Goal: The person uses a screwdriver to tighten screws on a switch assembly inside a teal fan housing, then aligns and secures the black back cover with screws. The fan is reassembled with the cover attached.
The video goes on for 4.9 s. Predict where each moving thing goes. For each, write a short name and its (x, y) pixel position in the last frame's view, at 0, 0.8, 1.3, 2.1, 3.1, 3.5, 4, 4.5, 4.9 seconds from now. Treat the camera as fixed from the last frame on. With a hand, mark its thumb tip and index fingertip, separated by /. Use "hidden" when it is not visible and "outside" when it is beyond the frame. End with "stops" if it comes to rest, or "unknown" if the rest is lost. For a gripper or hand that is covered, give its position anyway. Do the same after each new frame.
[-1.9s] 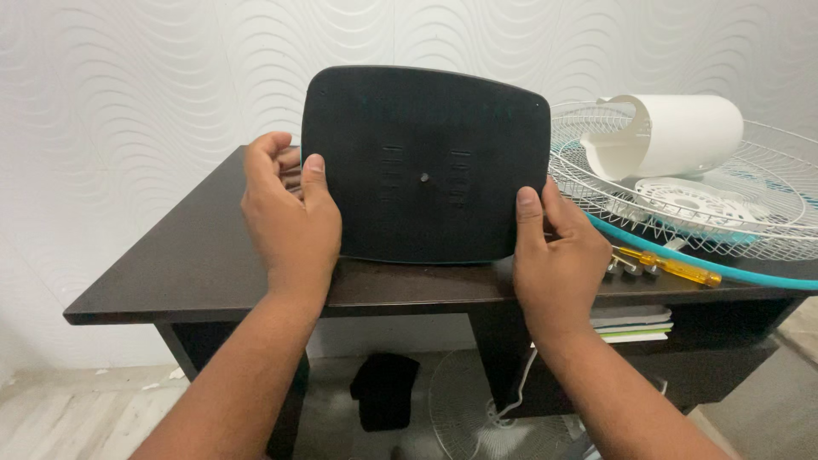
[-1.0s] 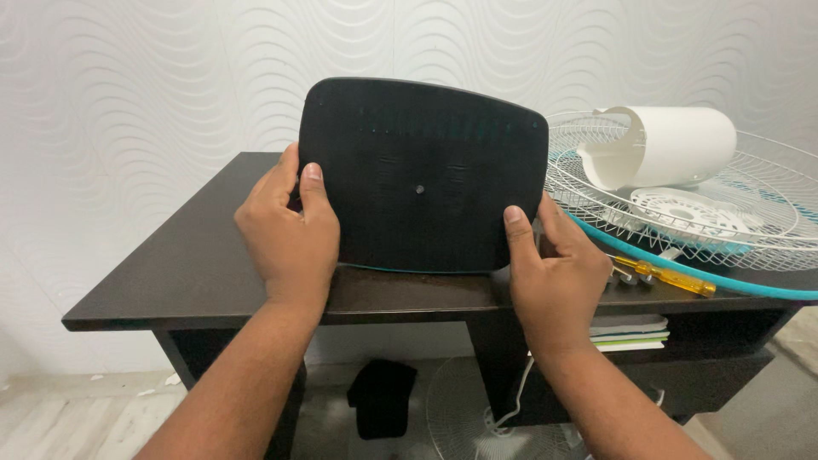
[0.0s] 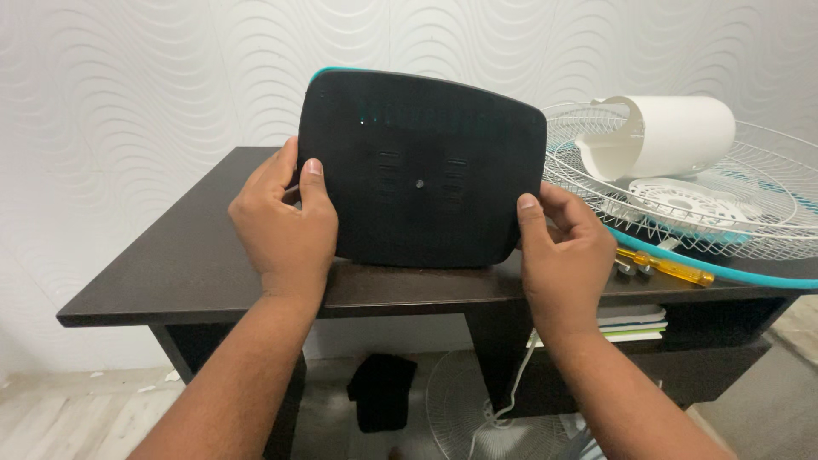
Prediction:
teal fan housing: (330, 70) (317, 74) hidden hidden (317, 77) (325, 77) (323, 75) (365, 72) (361, 72)
left hand: (311, 162)/(296, 136) (327, 143)/(326, 152) (331, 158)/(304, 128) (315, 153)/(296, 119) (317, 165)/(303, 123) (319, 171)/(303, 135) (321, 157)/(292, 120) (329, 209)/(304, 116) (331, 225)/(292, 196)
right hand: (525, 195)/(528, 187) (523, 197)/(535, 205) (525, 194)/(536, 207) (524, 201)/(534, 210) (528, 197)/(539, 203) (530, 198)/(538, 200) (530, 197)/(537, 201) (537, 192)/(541, 211) (530, 194)/(536, 218)

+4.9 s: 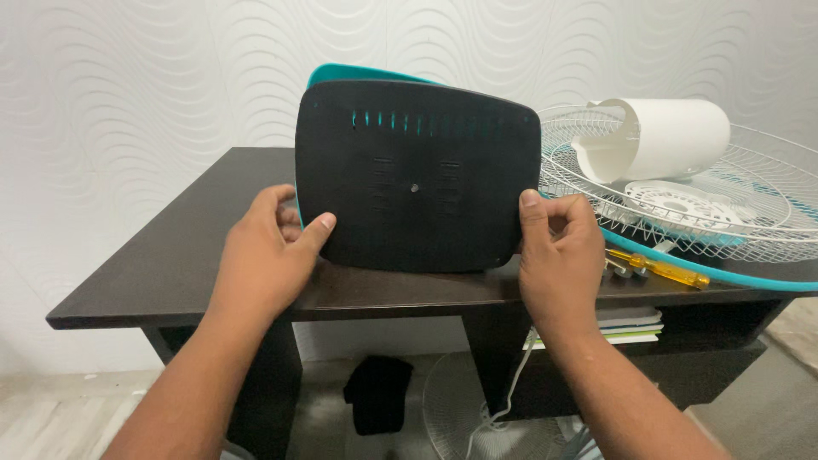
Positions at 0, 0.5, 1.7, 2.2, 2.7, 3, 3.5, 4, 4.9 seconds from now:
black vented back cover: (415, 179) (414, 160) (395, 165) (396, 166) (395, 169) (400, 170) (401, 169) (402, 168) (389, 177)
teal fan housing: (358, 73) (351, 254) hidden hidden hidden hidden hidden hidden hidden
left hand: (327, 226)/(288, 197) (304, 234)/(282, 201) (287, 186)/(274, 173) (285, 189)/(274, 179) (285, 192)/(273, 181) (286, 185)/(283, 188) (292, 177)/(286, 158) (297, 116)/(304, 108) (269, 130)/(271, 210)
right hand: (526, 196)/(533, 220) (520, 196)/(522, 216) (500, 206)/(503, 214) (501, 209)/(506, 210) (503, 208)/(507, 211) (509, 199)/(517, 206) (504, 196)/(496, 170) (504, 195)/(491, 176) (505, 99)/(499, 147)

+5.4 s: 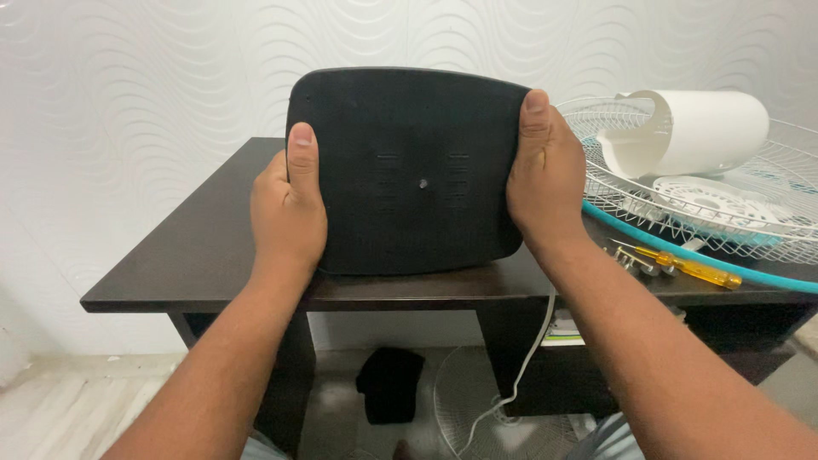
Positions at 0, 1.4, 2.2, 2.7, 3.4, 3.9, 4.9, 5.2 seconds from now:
black vented back cover: (417, 174) (414, 177) (402, 176) (397, 161) (411, 126) (407, 122) (418, 125) (419, 125)
teal fan housing: hidden (302, 80) (295, 80) (286, 63) hidden hidden hidden hidden
left hand: (305, 130)/(304, 200) (329, 186)/(330, 170) (318, 188)/(326, 173) (328, 194)/(316, 172) (406, 180)/(418, 205) (419, 185)/(423, 211) (427, 188)/(440, 217) (446, 202)/(452, 205)
right hand: (537, 97)/(518, 150) (476, 258)/(503, 176) (482, 263)/(495, 198) (502, 208)/(494, 239) (516, 195)/(476, 221) (515, 199)/(473, 235) (500, 214)/(475, 241) (501, 213)/(482, 243)

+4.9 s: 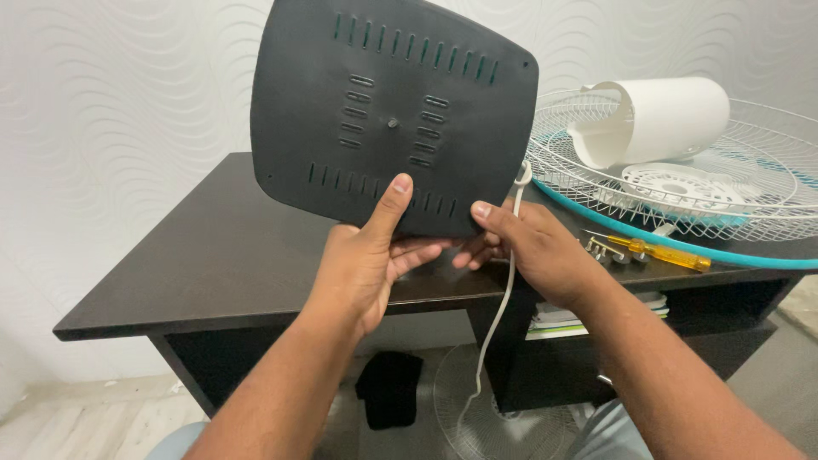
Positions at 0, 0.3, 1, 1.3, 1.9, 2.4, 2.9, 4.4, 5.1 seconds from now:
black vented back cover: (392, 118) (394, 118) (400, 118) (396, 115) (394, 119) (396, 118) (398, 117) (403, 122) (407, 127)
black rubber foot with screw: hidden hidden (606, 261) (606, 261) (606, 261) (608, 259) (514, 242) (477, 239) (476, 238)
left hand: (404, 181)/(421, 211) (423, 194)/(433, 197) (430, 192)/(432, 198) (427, 189)/(425, 200) (426, 193)/(423, 204) (428, 190)/(424, 205) (428, 191)/(420, 210) (429, 194)/(431, 211) (432, 197)/(437, 213)
right hand: (480, 204)/(458, 233) (481, 203)/(465, 235) (592, 204)/(591, 192) (645, 215)/(644, 201) (623, 257)/(631, 243) (612, 258)/(621, 254) (531, 235)/(521, 247) (489, 247)/(487, 243) (484, 239)/(498, 225)

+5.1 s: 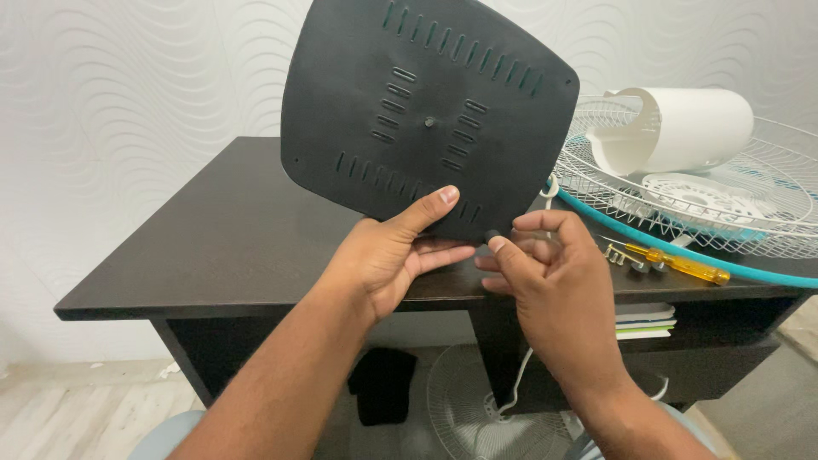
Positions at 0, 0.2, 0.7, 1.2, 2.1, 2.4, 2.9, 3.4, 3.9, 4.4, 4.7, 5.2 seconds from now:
black vented back cover: (428, 119) (428, 118) (417, 113) (410, 108) (408, 111) (407, 116) (408, 115) (412, 114) (411, 116) (418, 115) stops
yellow-handled screwdriver: (679, 263) (679, 263) (679, 263) (679, 263) (688, 262) (682, 257) (621, 261) (584, 280) (571, 283) (563, 281) (561, 279) (563, 289)
left hand: (451, 192)/(451, 208) (450, 193)/(450, 207) (443, 188)/(448, 197) (440, 183)/(437, 198) (441, 185)/(436, 197) (440, 187)/(439, 203) (440, 182)/(440, 205) (443, 184)/(436, 208) (444, 185)/(437, 210) (449, 187)/(446, 211) (449, 187)/(446, 213) (447, 186)/(447, 217)
right hand: (500, 238)/(514, 224) (500, 235)/(524, 198) (498, 229)/(511, 203) (570, 235)/(583, 227) (695, 284)/(705, 269) (702, 277)/(702, 263) (620, 294)/(620, 263) (569, 306)/(579, 280) (558, 312)/(562, 284) (547, 295)/(548, 273) (551, 295)/(549, 268) (540, 295)/(550, 280)

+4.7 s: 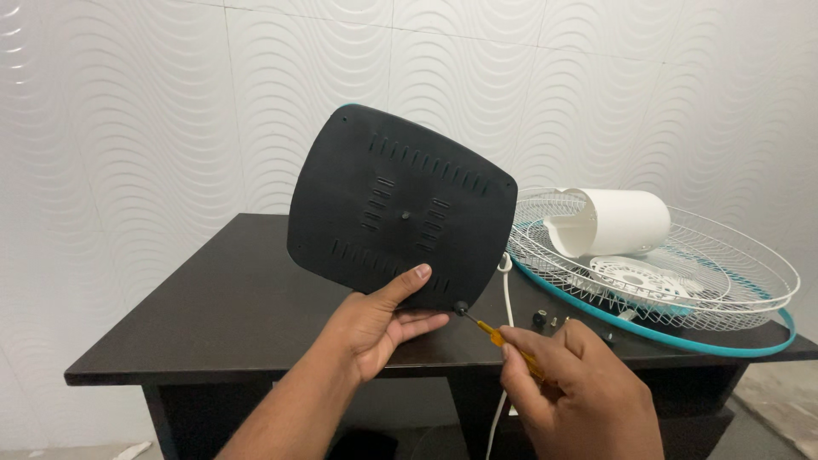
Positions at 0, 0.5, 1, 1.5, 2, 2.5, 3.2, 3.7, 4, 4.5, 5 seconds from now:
right hand: (512, 360)/(510, 336) (503, 360)/(512, 347) (509, 358)/(514, 344) (502, 354)/(510, 337) (503, 346)/(504, 338) (507, 360)/(527, 357) (502, 353)/(517, 339) (506, 349)/(527, 358) (506, 335)/(522, 353) (506, 335)/(521, 351) (505, 348)/(507, 338)

